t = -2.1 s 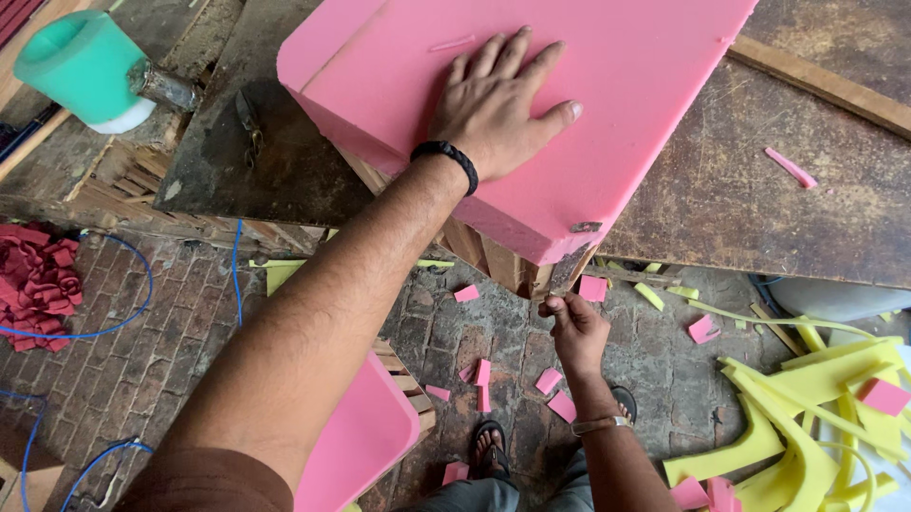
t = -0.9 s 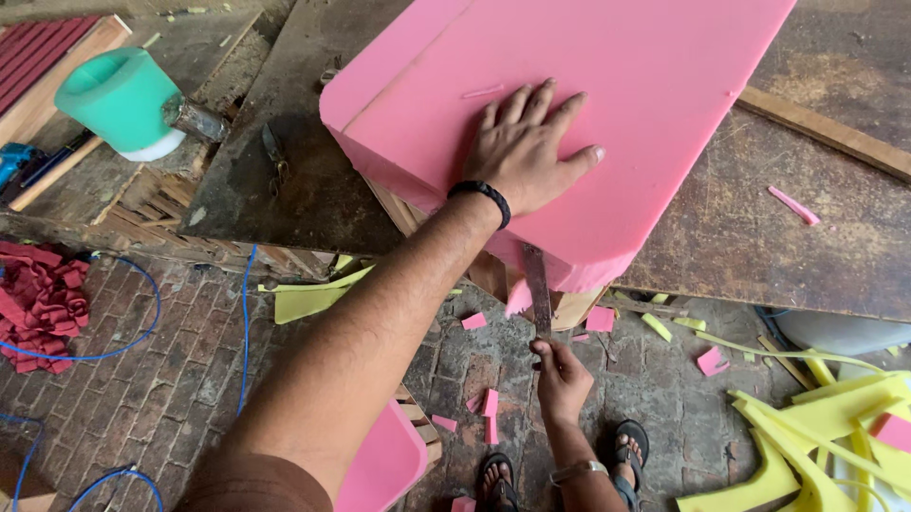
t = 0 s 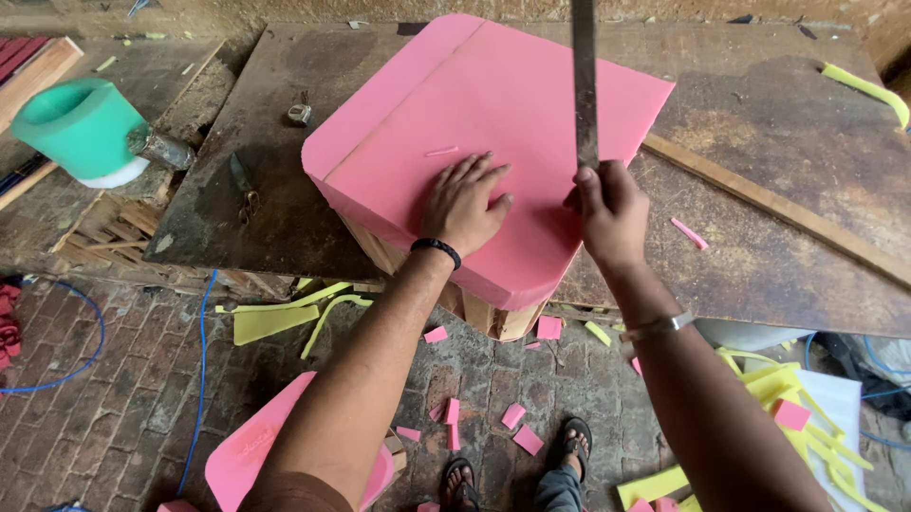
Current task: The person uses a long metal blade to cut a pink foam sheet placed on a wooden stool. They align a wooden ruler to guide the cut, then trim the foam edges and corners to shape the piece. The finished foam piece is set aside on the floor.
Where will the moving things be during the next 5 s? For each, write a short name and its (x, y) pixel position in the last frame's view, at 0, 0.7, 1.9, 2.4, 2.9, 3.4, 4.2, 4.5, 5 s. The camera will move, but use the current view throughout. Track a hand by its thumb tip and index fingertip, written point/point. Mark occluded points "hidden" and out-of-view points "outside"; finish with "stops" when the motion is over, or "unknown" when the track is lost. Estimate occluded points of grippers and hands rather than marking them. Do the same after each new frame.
wooden stool topped with pink foam: (484, 149) (489, 165) (513, 147) (491, 160) stops
long metal blade: (585, 85) (505, 76) (409, 170) (454, 284) (469, 298) (510, 280) (561, 258) (514, 271) (511, 299)
pink foam corner offcut: hidden hidden hidden (484, 301) (491, 300) (488, 300) (455, 332) (403, 338) hidden
left hand: (507, 197)/(504, 163) (533, 308)/(499, 248) (383, 170)/(336, 147) (475, 315)/(492, 315) (490, 308)/(494, 307) (485, 310)/(489, 309) (453, 351)/(455, 348) (373, 324)/(338, 314) (490, 206)/(472, 154)
right hand: (586, 171)/(582, 182) (557, 122)/(557, 133) (484, 193)/(478, 203) (468, 240)/(467, 241) (471, 255)/(483, 255) (480, 264)/(490, 263) (619, 233)/(595, 221) (579, 328)/(568, 328) (509, 340)/(502, 340)

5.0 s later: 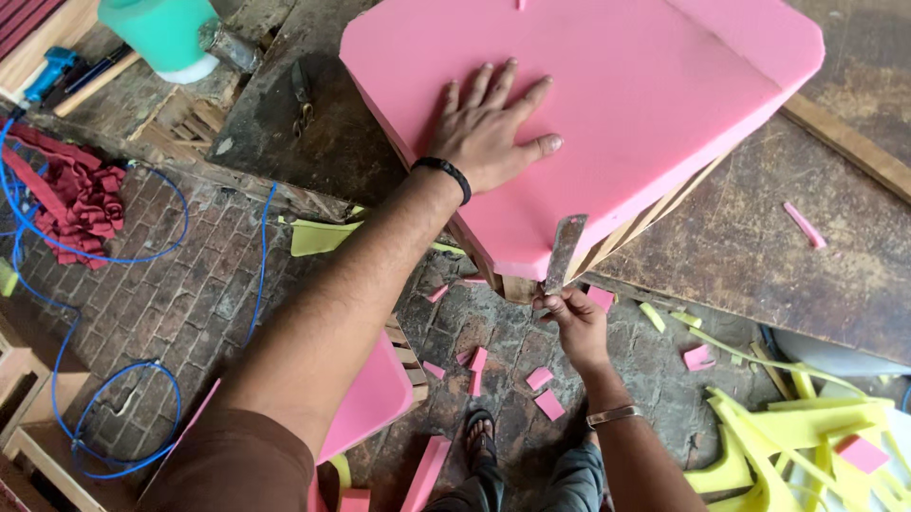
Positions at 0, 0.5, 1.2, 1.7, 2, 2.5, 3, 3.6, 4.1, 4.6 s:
wooden stool topped with pink foam: (576, 100) (576, 100) (576, 100) (576, 100) (576, 100) (576, 100) (576, 100) (576, 100) (576, 100) (557, 88)
long metal blade: (562, 256) (562, 254) (553, 274) (540, 272) (530, 272) (514, 277) (496, 282) (496, 273) (720, 63) outside
left hand: (556, 141)/(544, 76) (550, 138)/(536, 76) (552, 138)/(538, 76) (552, 137)/(536, 77) (552, 136)/(536, 76) (551, 139)/(535, 79) (553, 133)/(534, 74) (558, 132)/(542, 75) (557, 143)/(544, 87) (614, 257)/(565, 155)
right hand: (553, 299)/(545, 298) (552, 298)/(546, 298) (540, 309)/(538, 314) (526, 306)/(526, 312) (518, 307)/(522, 314) (507, 303)/(511, 306) (499, 301)/(504, 305) (509, 318)/(514, 312) (634, 224)/(627, 228) (620, 50)/(625, 69)

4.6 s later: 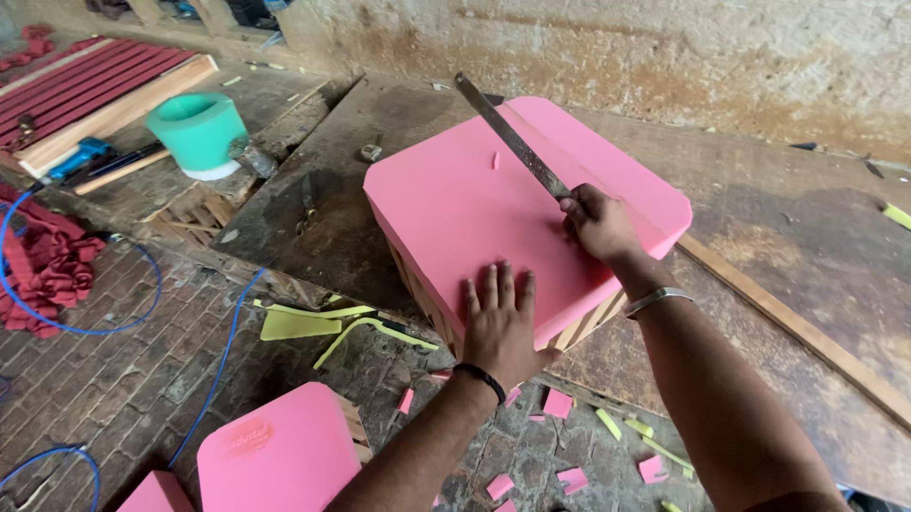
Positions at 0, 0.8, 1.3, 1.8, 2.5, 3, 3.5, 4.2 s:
wooden stool topped with pink foam: (520, 220) (535, 237) (506, 239) (484, 236) (516, 232) (518, 219) (448, 228) (528, 226)
long metal blade: (515, 142) (497, 206) (614, 196) (666, 259) (675, 309) stops
left hand: (554, 354)/(521, 270) (423, 319)/(439, 278) (449, 228)/(448, 210) (518, 183)/(512, 181) (609, 289)/(595, 222) (557, 311)/(575, 249) (464, 287)/(431, 260) (438, 288)/(451, 239)
right hand: (565, 203)/(569, 215) (522, 260)/(515, 274) (618, 259)/(602, 265) (677, 335)/(665, 343) (648, 203)/(655, 180) (555, 206)/(571, 167) (487, 227)/(489, 213) (522, 279)/(556, 258)

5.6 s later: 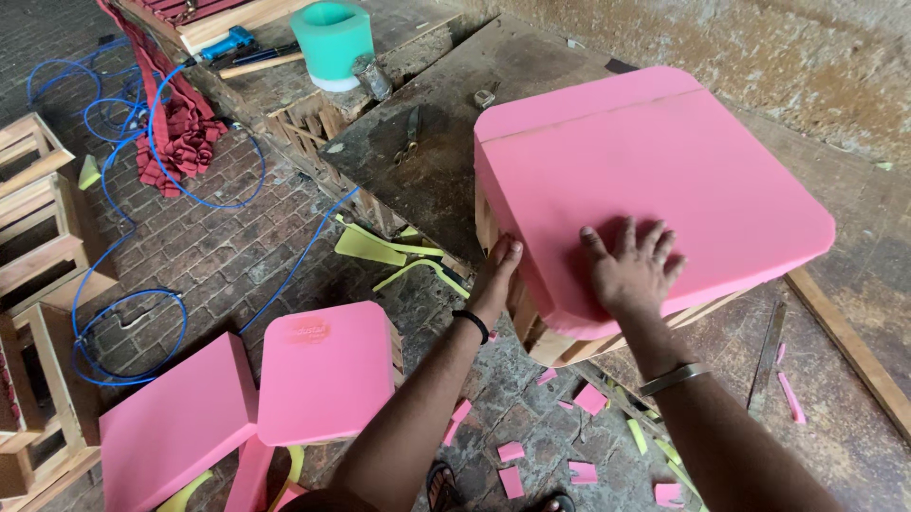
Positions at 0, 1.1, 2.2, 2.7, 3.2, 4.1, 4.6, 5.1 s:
wooden stool topped with pink foam: (641, 199) (590, 178) (637, 208) stops
long metal blade: (767, 358) (767, 358) (745, 349) (732, 340) (659, 372) (639, 368) (620, 367) (610, 368)
left hand: (518, 245)/(506, 228) (453, 245)/(457, 227) (596, 296)/(580, 314) (595, 267)/(619, 253) (606, 276)/(624, 255) (602, 275)/(626, 252) (600, 271)/(622, 250) (597, 269)/(622, 246)
right hand: (590, 230)/(637, 214) (489, 219)/(508, 200) (709, 403)/(739, 408) (713, 390)/(721, 394) (611, 414)/(615, 405) (609, 400)/(609, 398) (588, 397)/(590, 399) (576, 387)/(576, 388)

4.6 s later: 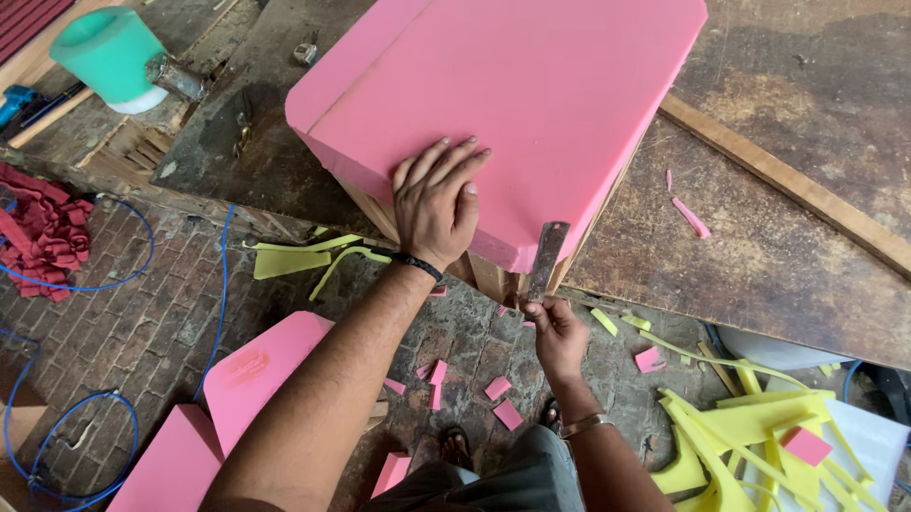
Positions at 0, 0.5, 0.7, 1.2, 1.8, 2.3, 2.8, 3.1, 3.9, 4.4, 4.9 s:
wooden stool topped with pink foam: (498, 100) (498, 100) (498, 100) (498, 100) (498, 100) (475, 109) (437, 128) (453, 119) (466, 136) (502, 144) (387, 216)
long metal blade: (545, 263) (534, 267) (535, 261) (539, 262) (516, 293) (612, 61) (647, 132) (639, 172) stops
left hand: (470, 179)/(483, 150) (465, 178)/(480, 145) (466, 179)/(480, 148) (469, 180)/(480, 147) (476, 185)/(489, 153) (432, 181)/(448, 178) (363, 155)/(366, 163) (428, 173)/(385, 143) (402, 184)/(354, 146) (380, 184)/(369, 174) (246, 325)/(241, 295)
right hand: (527, 304)/(531, 304) (513, 300)/(515, 301) (513, 299)/(516, 302) (511, 301)/(513, 304) (523, 339)/(534, 337) (603, 195)/(600, 201) (666, 170)/(673, 178) (647, 81)/(647, 80) (444, 131)/(440, 85) (527, 33)/(552, 57) (414, 123)/(416, 126)

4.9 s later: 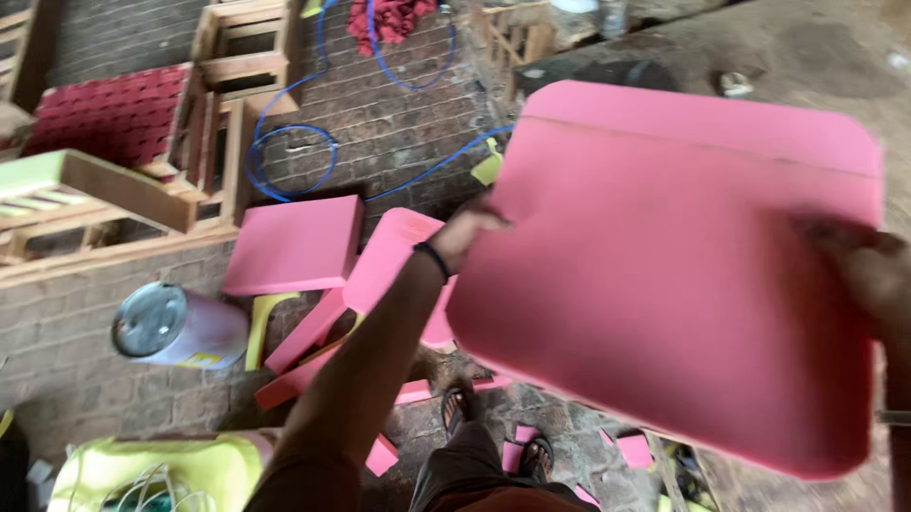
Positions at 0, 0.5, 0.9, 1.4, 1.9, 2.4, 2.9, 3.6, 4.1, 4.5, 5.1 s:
wooden stool topped with pink foam: (669, 270) (443, 208) (420, 238) (414, 235) (425, 240) (398, 210) (385, 214) hidden hidden hidden hidden
left hand: (505, 230)/(521, 203) (344, 218)/(343, 179) (379, 238)/(370, 208) (387, 289)/(403, 264) (388, 304)/(403, 287) (410, 296)/(408, 278) (420, 325)/(418, 326) (575, 259)/(580, 259) (688, 393)/(689, 397) (749, 496)/(749, 496) outside
right hand: (802, 242)/(794, 240) (540, 179)/(539, 181) (486, 254)/(494, 262) (448, 305)/(467, 299) (428, 266)/(446, 257) (496, 290)/(512, 287) (540, 323)/(544, 324) (653, 404)/(657, 403) outside outside outside

